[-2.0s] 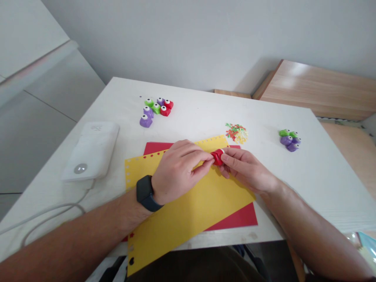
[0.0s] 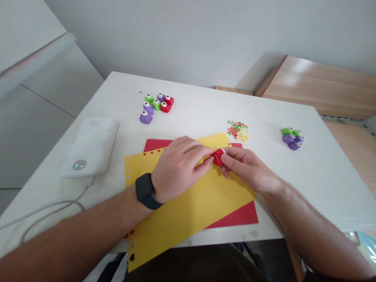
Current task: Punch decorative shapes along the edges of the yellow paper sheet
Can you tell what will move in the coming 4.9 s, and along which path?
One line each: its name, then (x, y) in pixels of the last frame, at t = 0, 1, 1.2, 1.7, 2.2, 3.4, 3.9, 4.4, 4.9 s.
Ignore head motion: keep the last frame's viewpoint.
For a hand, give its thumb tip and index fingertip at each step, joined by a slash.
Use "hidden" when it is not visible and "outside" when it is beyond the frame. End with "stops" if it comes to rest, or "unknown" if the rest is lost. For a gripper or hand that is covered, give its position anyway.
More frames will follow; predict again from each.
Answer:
right hand: (221, 157)/(219, 167) (224, 153)/(218, 160) (223, 154)/(218, 161) (224, 155)/(218, 161) (225, 154)/(217, 160) (226, 153)/(218, 157) stops

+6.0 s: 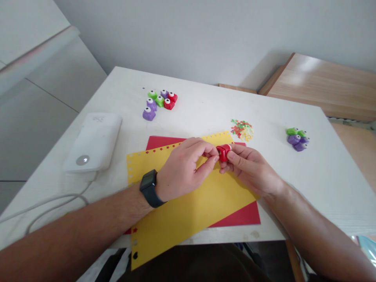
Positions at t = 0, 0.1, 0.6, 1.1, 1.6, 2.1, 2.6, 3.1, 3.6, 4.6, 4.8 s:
red craft punch: (223, 153) (224, 152) (264, 130) (262, 132) (232, 148) (224, 159) (222, 163) (226, 159) (226, 161) (252, 134) (255, 132)
left hand: (213, 156)/(214, 160) (212, 155)/(213, 159) (211, 154)/(211, 157) (210, 155)/(211, 158) (223, 165)/(218, 153) (221, 165)/(220, 156) (217, 165)/(224, 158) (225, 175)/(221, 156) (224, 173)/(223, 158) (210, 157)/(213, 145) (205, 152)/(206, 141)
right hand: (228, 154)/(223, 156) (230, 152)/(224, 154) (259, 136)/(258, 133) (260, 135)/(260, 133) (236, 151)/(230, 148) (234, 158)/(225, 154) (223, 173)/(222, 165) (222, 169)/(222, 157) (224, 169)/(229, 153) (244, 138)/(254, 134) (251, 131)/(258, 132)

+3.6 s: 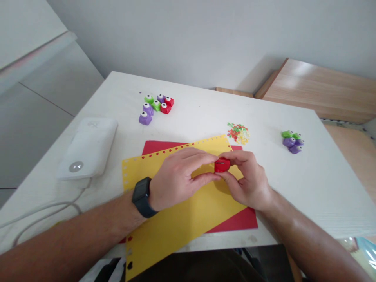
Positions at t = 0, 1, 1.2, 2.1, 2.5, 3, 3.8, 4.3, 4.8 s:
red craft punch: (222, 165) (247, 138) (251, 135) (251, 136) (252, 135) (247, 138) (246, 144) (244, 146) (243, 146)
yellow paper sheet: (184, 201) (184, 201) (184, 201) (186, 198) (187, 197) (189, 194) (188, 192) (186, 185) (187, 181)
left hand: (220, 178)/(219, 163) (207, 162)/(209, 149) (202, 156)/(203, 145) (193, 154)/(192, 144) (192, 146)/(190, 149) (191, 141)/(189, 143) (187, 138)/(186, 140) stops
right hand: (221, 173)/(225, 158) (240, 142)/(250, 137) (246, 135)/(253, 135) (247, 136)/(249, 135) (249, 136)/(250, 133) (250, 136)/(243, 136) (246, 140)/(239, 140) (245, 143)/(238, 142) (243, 143)/(237, 142)

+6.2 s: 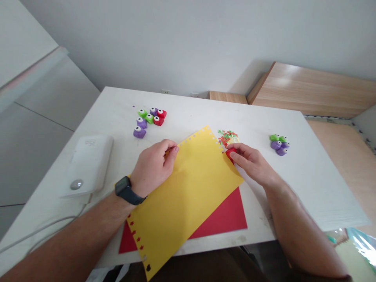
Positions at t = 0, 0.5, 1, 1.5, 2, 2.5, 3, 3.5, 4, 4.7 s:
right hand: (230, 153)/(226, 151) (230, 152)/(227, 151) (230, 154)/(227, 150) (231, 155)/(228, 150) (230, 156)/(227, 151) (228, 161)/(226, 152) (228, 163)/(226, 155) stops

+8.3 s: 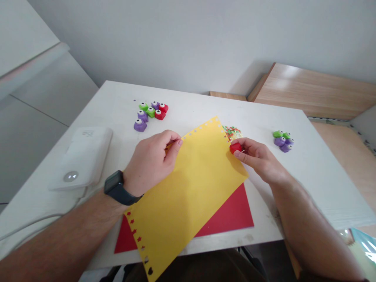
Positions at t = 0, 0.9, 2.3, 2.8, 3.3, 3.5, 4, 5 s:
red craft punch: (236, 147) (238, 145) (240, 140) (241, 142) (242, 141) (241, 142) (239, 143) (225, 158)
yellow paper sheet: (182, 187) (181, 187) (180, 187) (180, 186) (181, 186) (180, 186) (178, 185) (166, 208)
left hand: (181, 143)/(180, 145) (180, 142)/(179, 144) (179, 142)/(178, 143) (178, 141)/(177, 142) (178, 141)/(177, 142) (177, 140)/(176, 141) (177, 139)/(176, 139) (207, 167)/(213, 158)
right hand: (234, 152)/(231, 147) (236, 150)/(234, 144) (243, 140)/(238, 139) (244, 141)/(238, 139) (244, 140)/(239, 138) (244, 141)/(238, 140) (242, 143)/(236, 142) (227, 161)/(220, 156)

